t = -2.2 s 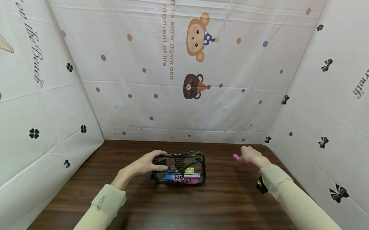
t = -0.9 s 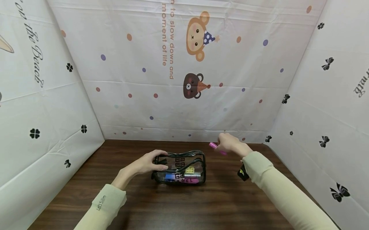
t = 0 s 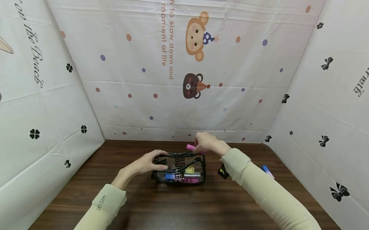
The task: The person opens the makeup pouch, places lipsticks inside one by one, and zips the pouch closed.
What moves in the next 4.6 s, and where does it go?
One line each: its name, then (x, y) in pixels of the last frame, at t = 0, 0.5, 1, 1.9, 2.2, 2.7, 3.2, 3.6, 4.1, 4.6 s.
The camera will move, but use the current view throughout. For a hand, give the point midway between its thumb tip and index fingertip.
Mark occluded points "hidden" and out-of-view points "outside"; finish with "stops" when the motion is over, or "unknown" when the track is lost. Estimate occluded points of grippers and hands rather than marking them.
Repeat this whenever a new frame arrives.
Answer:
pink lipstick: (195, 149) (186, 155) (184, 164) stops
blue and pink gradient lipstick: (268, 172) (268, 172) (268, 172) (268, 172) (268, 172) (268, 172) (268, 173) (263, 171) (257, 167) (249, 161)
right hand: (196, 153) (187, 157) (185, 160) (235, 153) (251, 161) (268, 172) (272, 177) (268, 176) (262, 171) (253, 167)

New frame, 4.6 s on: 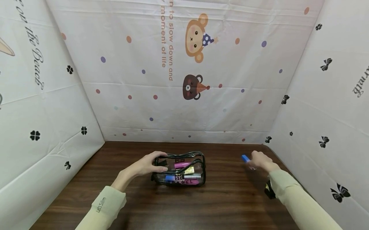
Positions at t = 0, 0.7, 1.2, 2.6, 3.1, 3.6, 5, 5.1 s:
blue and pink gradient lipstick: (248, 162) (237, 155) (228, 152) (205, 148) (196, 147) (183, 150) (167, 177) (167, 177)
right hand: (253, 167) (241, 161) (233, 157) (208, 153) (199, 152) (186, 155) (207, 158) (210, 163)

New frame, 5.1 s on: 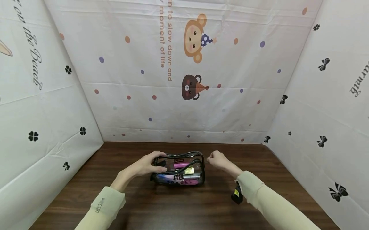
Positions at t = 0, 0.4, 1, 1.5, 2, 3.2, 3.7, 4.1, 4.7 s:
left hand: (167, 163) (167, 163) (167, 163) (167, 163) (167, 163) (179, 166) stops
right hand: (209, 163) (208, 170) (207, 170) (208, 172) (208, 172) (205, 162) (202, 157) stops

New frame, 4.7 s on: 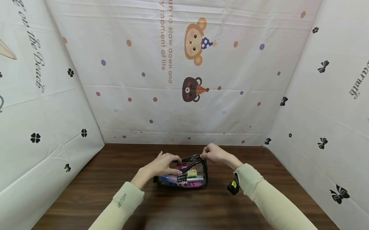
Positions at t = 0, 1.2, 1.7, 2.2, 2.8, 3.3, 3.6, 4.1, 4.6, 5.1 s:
left hand: (182, 170) (208, 160) (209, 161) (211, 162) (207, 164) (205, 163) (205, 163) (203, 163) (201, 163) (196, 163)
right hand: (204, 159) (211, 166) unknown

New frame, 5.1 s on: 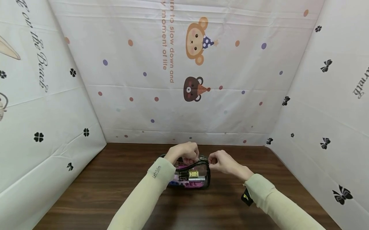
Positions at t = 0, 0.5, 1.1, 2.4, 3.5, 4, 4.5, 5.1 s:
left hand: (197, 163) (190, 163) (182, 163) (177, 162) (176, 160) (167, 159) stops
right hand: (212, 167) (212, 167) (213, 166) (206, 157) (185, 163) (186, 161) (184, 160) (171, 161)

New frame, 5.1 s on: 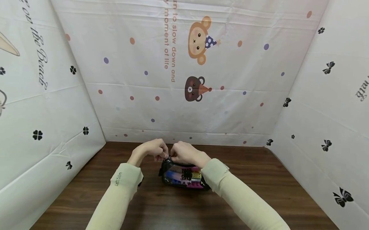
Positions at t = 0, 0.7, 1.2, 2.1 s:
left hand: (166, 160) (163, 160) (160, 165) unknown

